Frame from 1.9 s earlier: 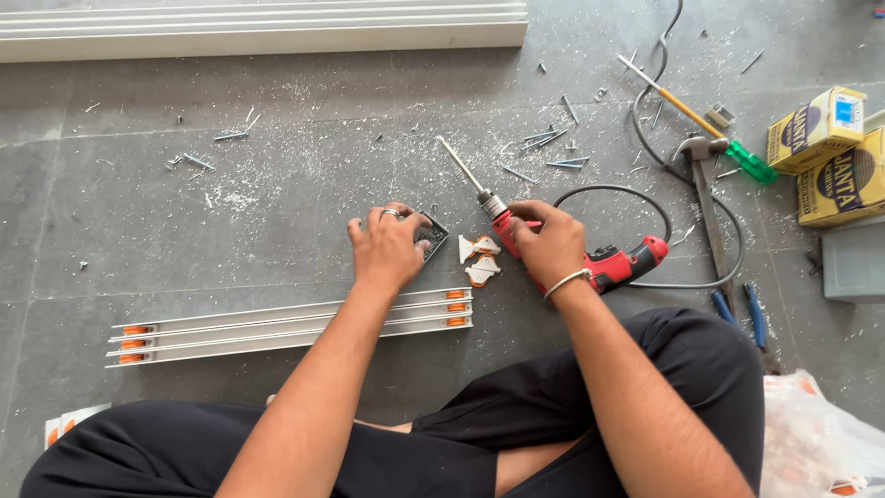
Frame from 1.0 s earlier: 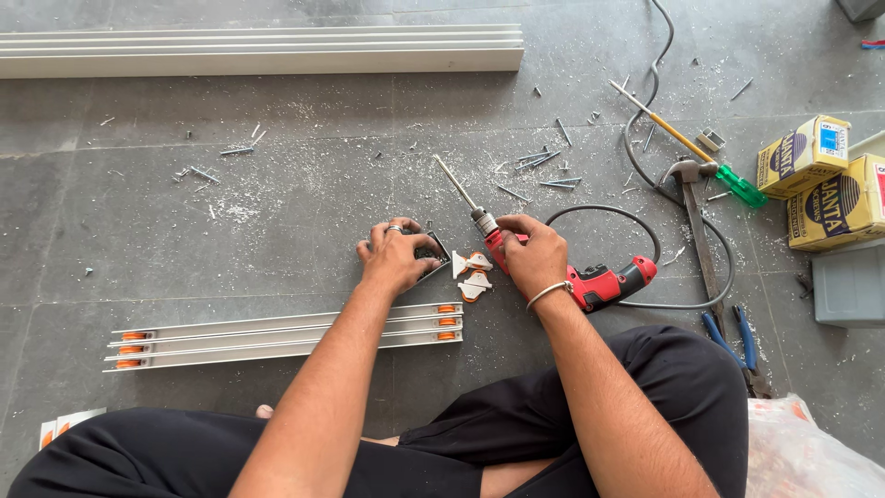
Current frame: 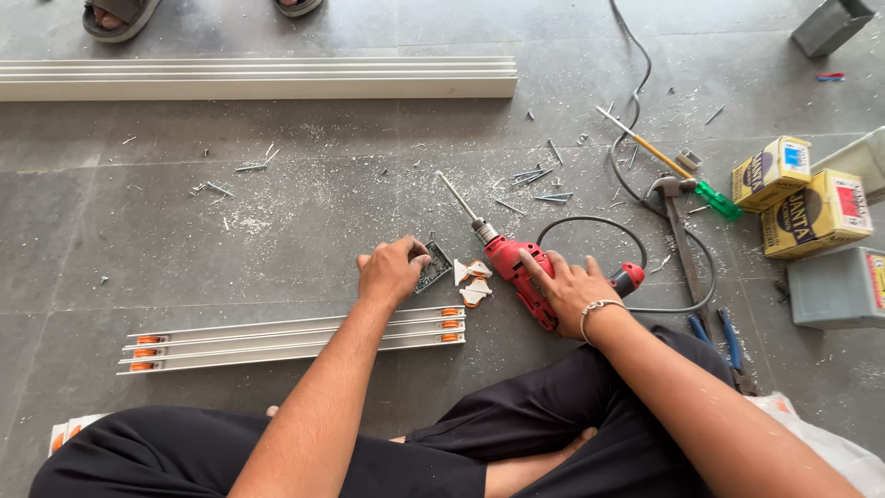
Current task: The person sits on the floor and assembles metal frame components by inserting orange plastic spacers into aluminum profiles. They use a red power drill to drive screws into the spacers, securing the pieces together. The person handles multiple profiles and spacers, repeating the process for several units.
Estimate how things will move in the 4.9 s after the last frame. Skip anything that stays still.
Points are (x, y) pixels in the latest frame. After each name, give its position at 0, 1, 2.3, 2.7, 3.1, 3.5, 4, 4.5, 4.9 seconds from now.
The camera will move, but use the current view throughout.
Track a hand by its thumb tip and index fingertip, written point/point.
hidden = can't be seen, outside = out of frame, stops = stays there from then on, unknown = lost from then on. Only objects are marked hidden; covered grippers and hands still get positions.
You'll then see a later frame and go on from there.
red power drill: (532, 277) (544, 289) (603, 282) (528, 335) (484, 338) (445, 342) (440, 338) (418, 343) (401, 351)
left hand: (428, 258)/(424, 258) (314, 260)/(326, 259) (416, 304)/(420, 297) (424, 367)/(436, 332) (429, 367)/(440, 344) (424, 362)/(441, 344) (426, 362)/(437, 343) (426, 360)/(437, 340) (425, 360)/(435, 336)
right hand: (560, 327)/(524, 250) (594, 309)/(556, 268) (640, 333)/(610, 245) (557, 397)/(530, 288) (518, 395)/(500, 301) (472, 399)/(455, 319) (469, 389)/(454, 312) (451, 393)/(421, 311) (440, 397)/(419, 327)

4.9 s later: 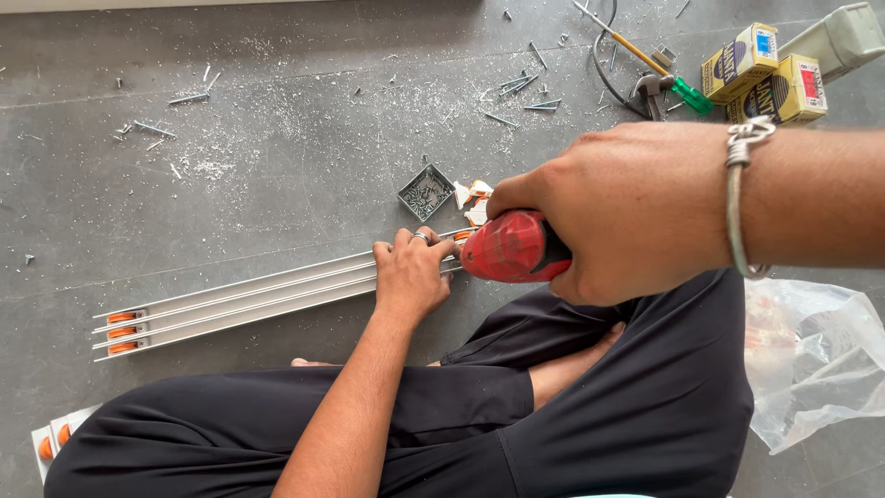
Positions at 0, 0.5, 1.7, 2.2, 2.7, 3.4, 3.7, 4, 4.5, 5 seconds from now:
red power drill: (513, 248) (512, 249) (496, 254) (496, 252) (552, 260) (531, 261) (545, 251) (637, 182) (658, 232) (648, 257)
left hand: (446, 277)/(453, 252) (445, 277)/(453, 253) (439, 277)/(451, 253) (440, 279)/(451, 250) (433, 273)/(458, 261) (441, 279)/(461, 260) (436, 275)/(457, 253) (432, 240)/(426, 218) (400, 191)/(408, 188) (422, 165)/(424, 160)
right hand: (567, 284)/(508, 226) (568, 284)/(519, 237) (557, 288)/(494, 238) (558, 286)/(508, 236) (610, 277)/(522, 245) (611, 242)/(498, 256) (646, 246)/(511, 242) (701, 227)/(636, 147) (655, 277)/(668, 228) (658, 302)/(661, 260)

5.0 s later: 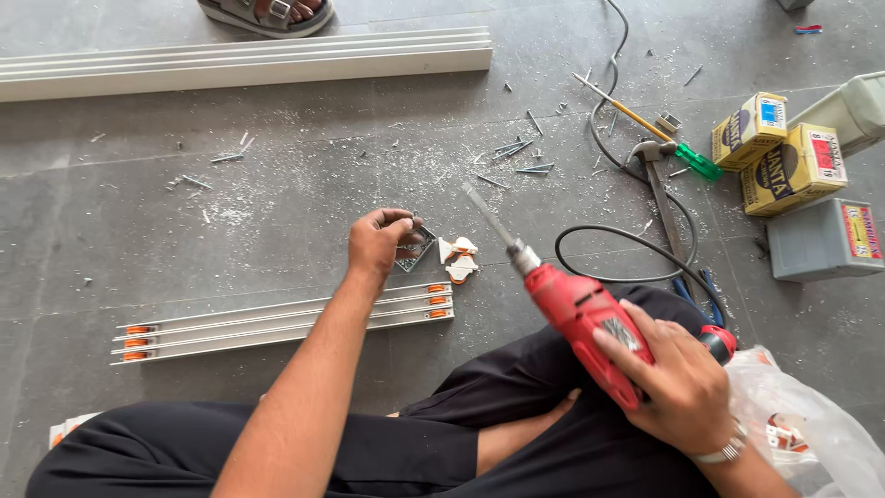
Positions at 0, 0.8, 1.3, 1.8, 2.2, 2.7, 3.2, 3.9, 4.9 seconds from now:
red power drill: (595, 325) (597, 355) (605, 357) (539, 287) (499, 280) (469, 286) (441, 285) (440, 285) (423, 288)
left hand: (406, 220)/(410, 216) (422, 220)/(433, 228) (413, 252)/(422, 257) (412, 312)/(428, 293) (416, 318)/(437, 296) (419, 322)/(436, 298) (419, 328)/(432, 298) (420, 328)/(430, 298) (415, 318)/(424, 288)
right hand: (609, 373)/(600, 329) (615, 406)/(598, 361) (639, 403)/(617, 339) (561, 343)/(531, 245) (514, 335)/(491, 237) (488, 330)/(473, 248) (454, 332)/(440, 261) (459, 329)/(446, 264) (457, 321)/(424, 265)

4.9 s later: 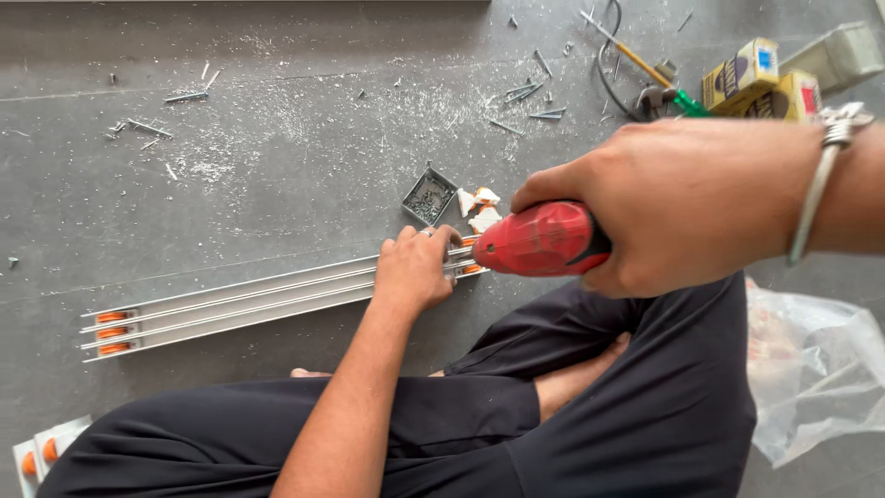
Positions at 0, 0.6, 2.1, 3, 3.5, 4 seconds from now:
red power drill: (539, 241) (539, 251) (637, 248) (636, 231) stops
left hand: (444, 275)/(451, 243) (442, 271)/(453, 243) (430, 291)/(417, 245) (422, 193)/(424, 189) (419, 196)/(421, 193) (417, 205)/(418, 196)
right hand: (600, 274)/(527, 217) (608, 281)/(519, 230) (656, 294)/(644, 246) (641, 274)/(643, 230) stops

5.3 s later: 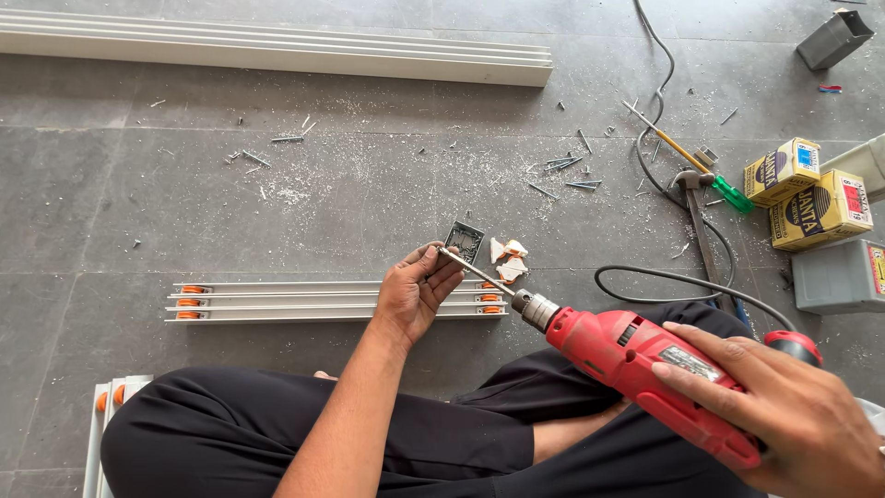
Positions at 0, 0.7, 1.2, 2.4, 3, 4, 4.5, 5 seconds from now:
red power drill: (650, 371) (656, 353) (647, 357) (596, 266) (572, 263) (528, 244) (538, 250) (549, 260)
short aluminum profiles with orange inserts: (336, 300) (336, 300) (336, 300) (329, 312) (328, 313) (321, 315) (322, 316) (331, 314)
left hand: (430, 249)/(444, 247) (440, 251)/(455, 249) (436, 246)/(444, 247) (473, 312)/(483, 283) (474, 313)/(483, 286) (479, 305)/(480, 286) (475, 306)/(481, 287) (473, 306)/(490, 291)
right hand: (703, 427)/(663, 366) (719, 416)/(660, 335) (715, 428)/(645, 348) (633, 314)/(598, 232) (603, 305)/(574, 233) (549, 277)/(544, 236) (576, 284)/(549, 240) (600, 296)/(542, 240)

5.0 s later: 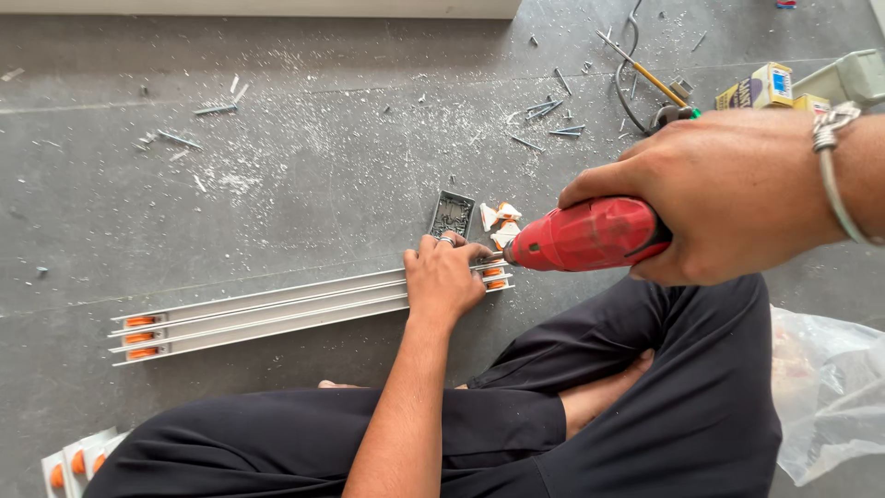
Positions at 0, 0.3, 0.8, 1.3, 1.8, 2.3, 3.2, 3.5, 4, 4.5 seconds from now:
red power drill: (588, 235) (584, 244) (589, 245) (592, 240) (593, 237) (601, 238) (593, 238) (592, 235) (596, 235) (642, 171)
left hand: (470, 276)/(486, 257) (470, 274)/(487, 256) (471, 273)/(489, 255) (473, 272)/(491, 256) (471, 273)/(491, 256) (470, 274)/(491, 258) (474, 273)/(491, 258) (474, 272)/(490, 257) (470, 276)/(482, 251) (461, 299)/(443, 244)
right hand: (656, 273)/(573, 212) (664, 271)/(560, 223) (673, 259)/(562, 223) (683, 252)/(551, 229) (694, 221)/(566, 225) (720, 225)/(583, 238) (695, 222)/(567, 232) (699, 216)/(569, 231) (703, 209)/(589, 226) (692, 188)/(623, 176)

